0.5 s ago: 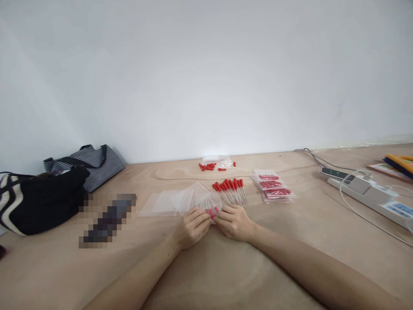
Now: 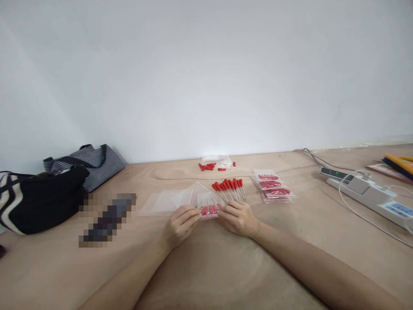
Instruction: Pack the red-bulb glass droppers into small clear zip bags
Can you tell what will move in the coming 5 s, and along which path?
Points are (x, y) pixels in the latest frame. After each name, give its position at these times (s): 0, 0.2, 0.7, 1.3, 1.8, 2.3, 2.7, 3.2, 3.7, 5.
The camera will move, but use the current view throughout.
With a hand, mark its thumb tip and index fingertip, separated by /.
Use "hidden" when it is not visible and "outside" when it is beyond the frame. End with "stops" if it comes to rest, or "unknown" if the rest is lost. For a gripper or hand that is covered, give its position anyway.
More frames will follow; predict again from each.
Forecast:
clear zip bag of red-bulb droppers: (208, 206) (208, 206) (209, 206) (208, 206) (208, 208) (206, 210) (224, 197) (217, 186) (188, 190) (190, 190)
small clear zip bag: (194, 197) (194, 197) (194, 197) (194, 197) (194, 197) (194, 197) (193, 197) (201, 204) (199, 222) (216, 231)
red-bulb glass dropper: (243, 190) (243, 190) (243, 190) (243, 190) (243, 190) (243, 190) (243, 190) (243, 190) (243, 190) (248, 209)
left hand: (199, 217)/(205, 218) (201, 218)/(206, 220) (202, 218)/(208, 220) (206, 220)/(212, 220) (201, 219)/(202, 227) (206, 228)/(203, 230) (197, 212)/(201, 202) (206, 226)/(207, 215) (209, 239)/(218, 236) (217, 248)/(225, 227)
right hand: (220, 217)/(218, 215) (220, 217)/(217, 217) (218, 216)/(215, 216) (212, 220)/(212, 220) (224, 216)/(225, 219) (222, 218)/(214, 216) (244, 202)/(238, 201) (229, 192)/(227, 191) (194, 197)/(192, 197) (249, 201)/(252, 191)

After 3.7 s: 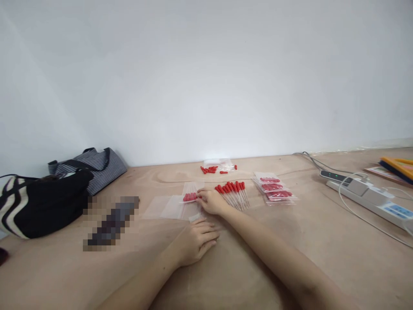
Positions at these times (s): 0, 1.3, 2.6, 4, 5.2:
small clear zip bag: (204, 224) (221, 233) (220, 231) (230, 231) hidden
red-bulb glass dropper: (245, 194) (251, 211) (236, 221) (226, 229) (226, 229)
red-bulb glass dropper: hidden (246, 193) (246, 193) (246, 193) (261, 212)
left hand: (214, 242)/(222, 239) (222, 251)/(229, 230) (222, 248)/(228, 223) (218, 241)/(224, 227) unknown
right hand: (198, 199)/(195, 200) (253, 203)/(255, 194) (244, 211)/(242, 209) (245, 187)/(245, 189) (269, 194)/(266, 192)

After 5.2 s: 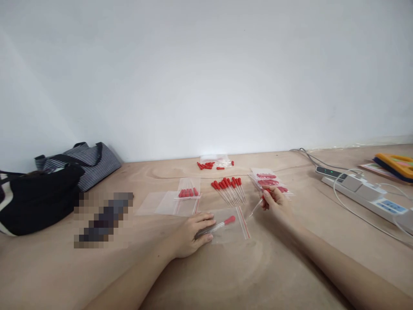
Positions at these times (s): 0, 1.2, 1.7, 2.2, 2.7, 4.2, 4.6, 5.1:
red-bulb glass dropper: (256, 208) (235, 218) (220, 223) stops
red-bulb glass dropper: (241, 189) (241, 189) (241, 189) (242, 189) (248, 190) (219, 220) stops
right hand: (264, 190)/(262, 188) (241, 213)/(245, 213) (237, 213)/(239, 217) (237, 180)/(238, 185) (247, 179)/(248, 172) (239, 217)/(243, 221) (234, 182)/(236, 183) (239, 175)/(239, 175)

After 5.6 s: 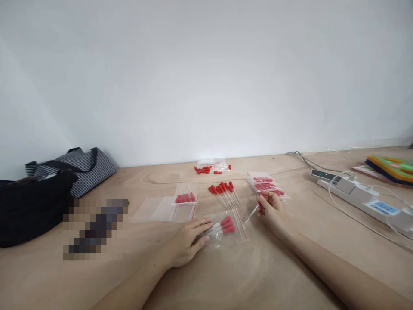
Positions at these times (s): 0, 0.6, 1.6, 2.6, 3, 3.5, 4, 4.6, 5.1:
red-bulb glass dropper: (254, 210) (232, 242) (255, 214) (217, 224) stops
red-bulb glass dropper: (234, 194) (234, 194) (234, 194) (234, 194) (234, 194) (235, 194) (253, 201) (247, 211) (228, 226)
left hand: (207, 239)/(214, 226) (210, 247)/(215, 224) (209, 246)/(214, 224) stops
right hand: (260, 196)/(262, 195) (244, 227)/(246, 226) (268, 202)/(272, 203) (234, 232)/(239, 227) (239, 211)/(240, 210) (230, 186)/(230, 185) (257, 185)/(257, 183) (253, 199)/(256, 199) (235, 222)/(234, 225)

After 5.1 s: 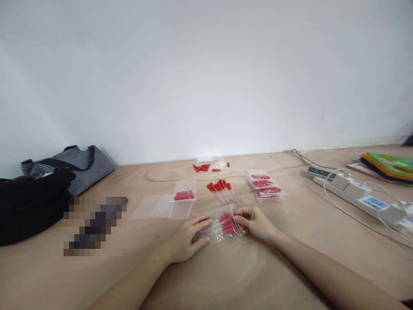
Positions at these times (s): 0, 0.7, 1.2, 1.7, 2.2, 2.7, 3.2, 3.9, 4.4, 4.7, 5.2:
small clear zip bag: (219, 225) (218, 226) (219, 227) (208, 221) (202, 209) (200, 208) (201, 208) (199, 207) (199, 207) (198, 207) (204, 212)
left hand: (208, 239)/(214, 222) (208, 241)/(213, 221) (207, 242)/(215, 221) (190, 213)/(199, 209) (198, 222)/(206, 216) (195, 222)/(200, 225) (200, 223)/(204, 223) (204, 219)/(209, 220) (195, 219)/(200, 221) (191, 218)/(191, 223) (190, 218)/(179, 228)
right hand: (232, 218)/(232, 221) (229, 221)/(234, 224) (230, 222)/(237, 233) (232, 223)/(227, 221) (221, 215)/(218, 215) (220, 219)/(216, 212) (217, 217)/(219, 218) (210, 218)/(209, 220) (215, 218)/(213, 219) (216, 217)/(214, 219) (218, 218)/(222, 219)

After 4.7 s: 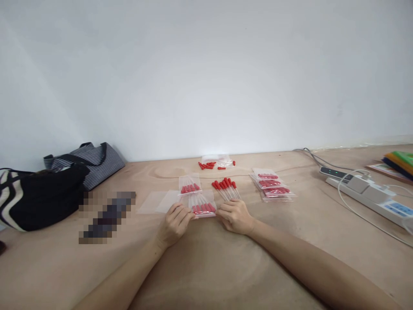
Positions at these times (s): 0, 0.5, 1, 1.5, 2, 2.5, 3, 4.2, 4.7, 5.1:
small clear zip bag: (202, 204) (207, 209) (208, 213) (207, 211) (196, 193) (188, 179) stops
small clear zip bag: (174, 202) (174, 202) (175, 214) (181, 214) (181, 214) (185, 209) (206, 222) (203, 222) (209, 222) (208, 222)
left hand: (194, 215)/(195, 219) (193, 215)/(183, 224) (205, 212)/(204, 210) (207, 212)/(203, 201) unknown
right hand: (219, 214)/(218, 217) (222, 216)/(226, 217) (225, 225)/(217, 225) (226, 234)/(215, 231) (227, 231)/(220, 232) (229, 215)/(226, 217) (237, 183)/(239, 181) (234, 259)/(217, 230) (231, 218)/(226, 215) (231, 182)/(235, 186)

